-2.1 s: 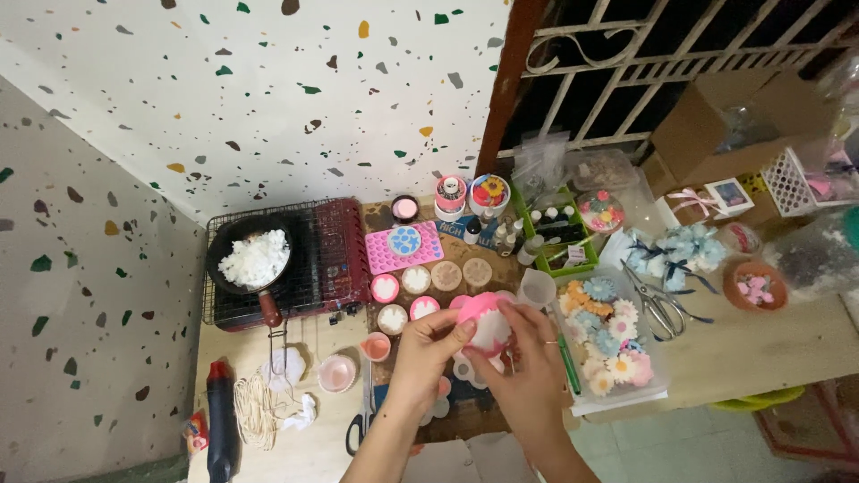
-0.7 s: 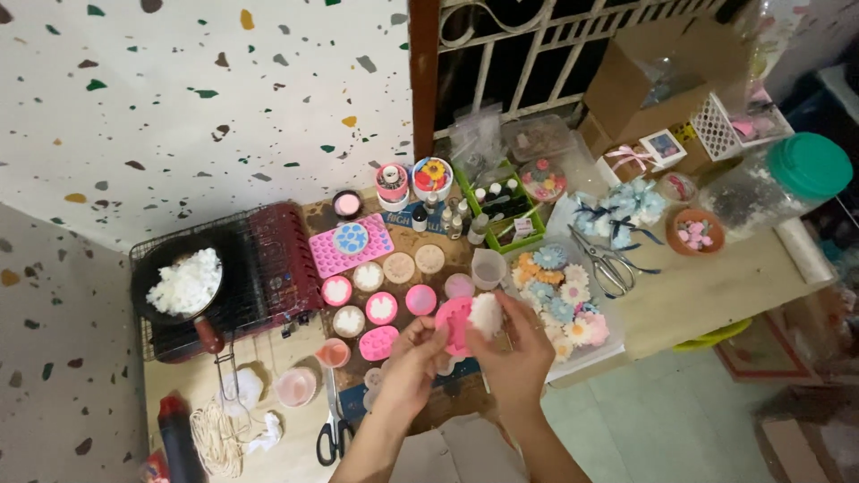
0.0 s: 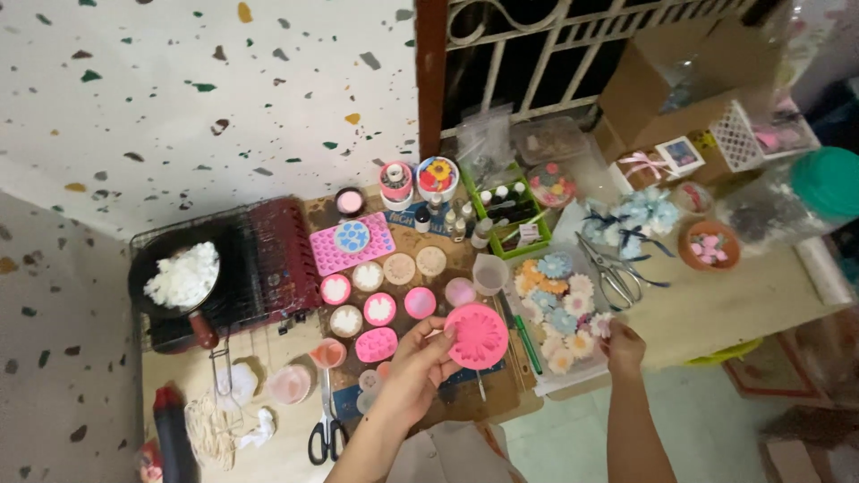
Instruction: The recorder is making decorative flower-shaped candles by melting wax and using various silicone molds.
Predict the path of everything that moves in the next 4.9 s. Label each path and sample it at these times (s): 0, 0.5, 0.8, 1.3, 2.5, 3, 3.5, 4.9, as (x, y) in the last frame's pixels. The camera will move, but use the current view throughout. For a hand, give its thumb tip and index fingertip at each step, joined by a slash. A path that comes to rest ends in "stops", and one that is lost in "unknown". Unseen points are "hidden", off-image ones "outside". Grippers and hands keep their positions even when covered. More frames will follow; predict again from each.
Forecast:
round pink silicone mold: (475, 335) (397, 297) (411, 315) (435, 288) (461, 257) stops
large clear measuring cup: (490, 274) (490, 274) (490, 274) (490, 274) (489, 269) (364, 264) (259, 341) (457, 245)
small translucent plastic cup: (291, 384) (291, 384) (291, 384) (291, 384) (291, 384) (291, 384) (291, 384) (405, 233)
left hand: (447, 329)/(453, 324) (376, 302)/(389, 297) (395, 322)/(393, 324) (373, 357)/(373, 347) (333, 393)/(333, 386) (324, 416)/(326, 409) (313, 443)/(316, 438) (404, 243)/(403, 217)
right hand: (614, 321)/(611, 324) (623, 312)/(629, 308) (494, 297)/(480, 300) (442, 298)/(438, 297) (495, 277)/(487, 287) (392, 274)/(396, 285) (311, 334)/(318, 346) (476, 273)/(472, 284)

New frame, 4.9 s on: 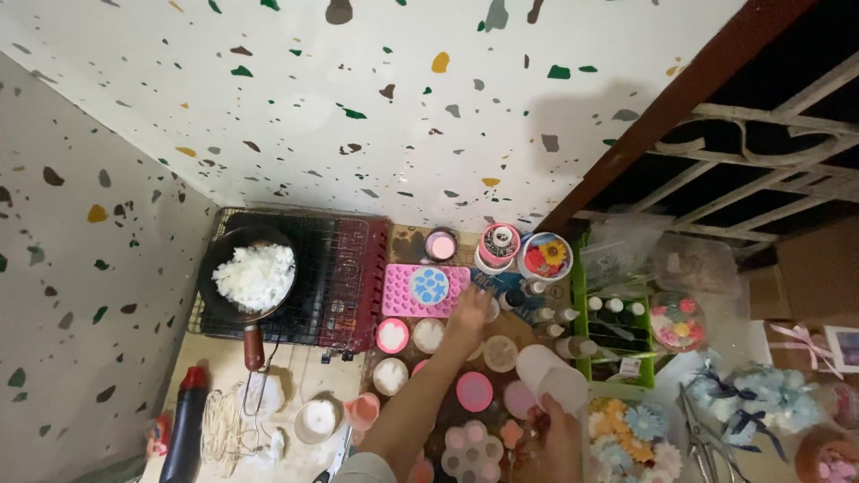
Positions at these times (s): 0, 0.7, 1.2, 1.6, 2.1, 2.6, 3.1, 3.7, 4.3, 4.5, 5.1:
large clear measuring cup: (550, 378) (304, 446) (306, 431) stops
round beige silicone mold: (519, 400) (519, 400) (519, 400) (522, 398) (446, 481) outside outside outside outside stops
pink wax flower: (519, 400) (519, 400) (519, 400) (522, 396) outside outside outside outside outside stops
left hand: (480, 315)/(490, 289) (344, 436)/(304, 416) (339, 430)/(293, 414) (361, 474)/(347, 471) (452, 466)/(457, 443) outside outside outside outside outside outside
right hand: (550, 393)/(539, 402) (455, 424)/(452, 439) (530, 414)/(548, 410) (506, 402)/(544, 385) outside/(486, 456) outside outside outside outside outside outside

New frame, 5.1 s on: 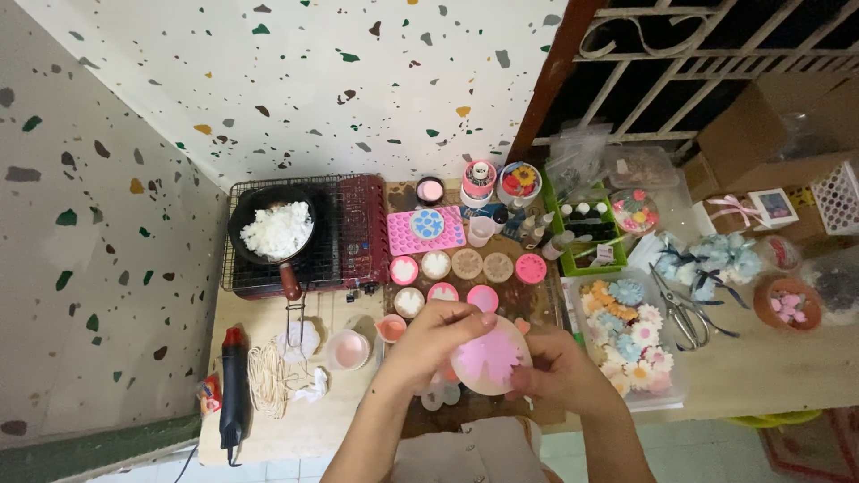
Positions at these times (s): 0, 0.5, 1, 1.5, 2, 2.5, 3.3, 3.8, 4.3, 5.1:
round beige silicone mold: (490, 354) (492, 333) (490, 342) (501, 329) (499, 349) (500, 304) (511, 308) (531, 298) (533, 292) (515, 305)
pink wax flower: (490, 354) (492, 336) (490, 341) (498, 335) (499, 347) (506, 320) (572, 294) hidden hidden (644, 364)
left hand: (488, 319)/(490, 336) (486, 303)/(483, 321) (481, 304)/(491, 314) (475, 311)/(482, 305) (464, 307)/(485, 315) (480, 307)/(486, 301) (483, 297)/(489, 302) (498, 289)/(505, 294) (497, 285)/(503, 287) (484, 296)/(493, 297)
right hand: (512, 376)/(504, 370) (496, 359)/(496, 351) (499, 378)/(496, 361) (527, 334)/(515, 310) (542, 320)/(507, 313) (480, 339)/(523, 292) (601, 308)/(584, 278) unknown

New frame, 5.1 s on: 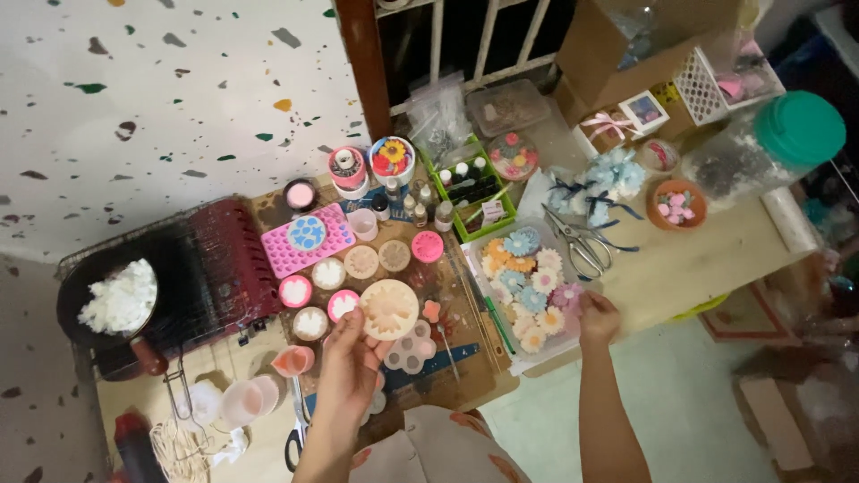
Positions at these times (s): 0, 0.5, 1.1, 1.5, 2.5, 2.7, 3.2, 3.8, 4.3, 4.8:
round beige silicone mold: (388, 309) (397, 305) (432, 277) stops
round pink silicone mold: (377, 291) (377, 291) (377, 291) (375, 292) (260, 433) (204, 479) outside outside outside (174, 438)
lilac-pink wax flower: hidden hidden (395, 290) (393, 289) (317, 410) (274, 450) outside (172, 482) (173, 453) (286, 381)
left hand: (353, 310)/(369, 305) (370, 320)/(374, 318) (300, 388)/(309, 378) (293, 396)/(304, 384) (296, 410)/(300, 408) (244, 454)/(252, 449) outside outside (125, 471)/(129, 454) (233, 403)/(243, 376)
right hand: (587, 296)/(589, 291) (418, 314)/(416, 303) (431, 268)/(433, 258) (384, 310)/(393, 270) (305, 329)/(304, 331) (294, 315)/(292, 320) (296, 311)/(310, 303) (284, 309)/(296, 299) (296, 305)/(290, 308) (269, 389)/(284, 381)

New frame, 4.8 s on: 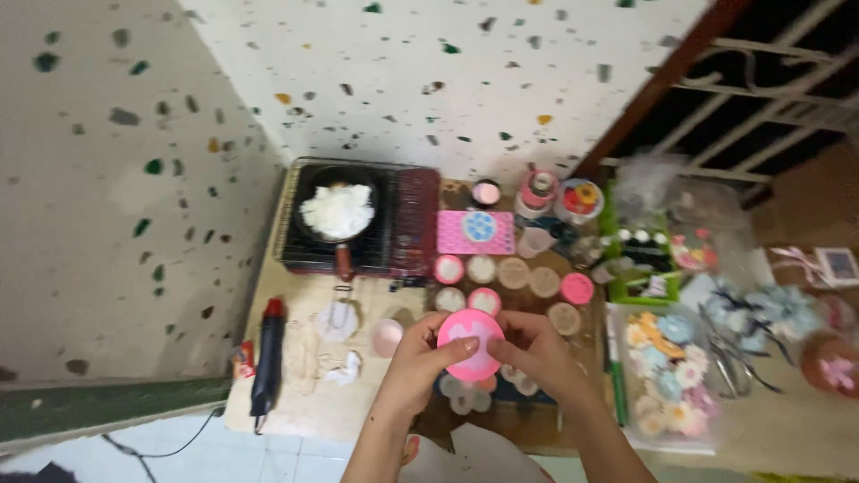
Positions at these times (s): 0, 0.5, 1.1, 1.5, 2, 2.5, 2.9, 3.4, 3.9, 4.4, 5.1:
round pink silicone mold: (471, 345) (543, 350) (553, 358) (558, 360) (557, 363) (562, 340) (557, 358) (554, 339) (557, 350) (575, 324) (578, 364)
lilac-pink wax flower: (471, 345) (544, 348) (557, 359) (560, 360) (561, 366) (568, 341) (559, 357) (560, 340) (559, 349) (582, 324) (585, 367)
left hand: (469, 340)/(469, 323) (550, 341)/(556, 327) (577, 334)/(576, 337) (569, 330)/(577, 331) (584, 346)/(579, 344) (578, 329)/(578, 331) (575, 327)/(579, 334) (567, 320)/(561, 323) (573, 316)/(576, 328) (579, 328)/(580, 313) (573, 340)/(590, 335)
right hand: (486, 344)/(487, 343) (586, 354)/(567, 350) (585, 375)/(573, 370) (595, 383)/(578, 360) (592, 381)/(587, 384) (593, 363)/(581, 354) (591, 383)/(579, 377) (578, 369)/(573, 362) (589, 387)/(574, 369) (585, 360)/(573, 352) (636, 344)/(594, 331)

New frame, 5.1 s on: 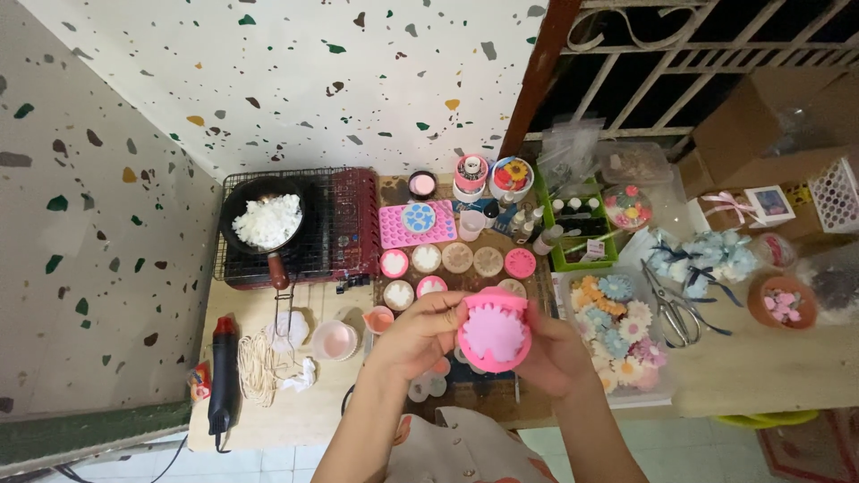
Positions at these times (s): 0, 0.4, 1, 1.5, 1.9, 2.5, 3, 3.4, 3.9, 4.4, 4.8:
round pink silicone mold: (494, 330) (489, 296) (483, 309) (493, 302) (500, 302) (507, 298) (520, 305) (519, 300) (477, 290) (470, 283) (470, 283)
lilac-pink wax flower: (494, 331) (494, 306) (498, 319) (511, 314) (566, 287) (627, 282) (601, 323) stops
left hand: (462, 305)/(485, 298) (475, 301)/(481, 289) (467, 310)/(479, 297) (470, 305)/(479, 298) (482, 310)/(476, 301) (466, 304)/(462, 299) (473, 313)/(472, 310) (489, 317)/(486, 312) (394, 355)/(392, 347) (367, 370)/(368, 362) (413, 317)/(405, 308)
right hand: (536, 301)/(500, 296) (484, 323)/(516, 280) (472, 337)/(502, 288) (491, 332)/(522, 287) (587, 304)/(574, 266) (640, 285)/(629, 277) (607, 321)/(616, 315) (553, 318)/(541, 312) (484, 289)/(483, 277) (428, 300)/(437, 273) (435, 295)/(439, 279)

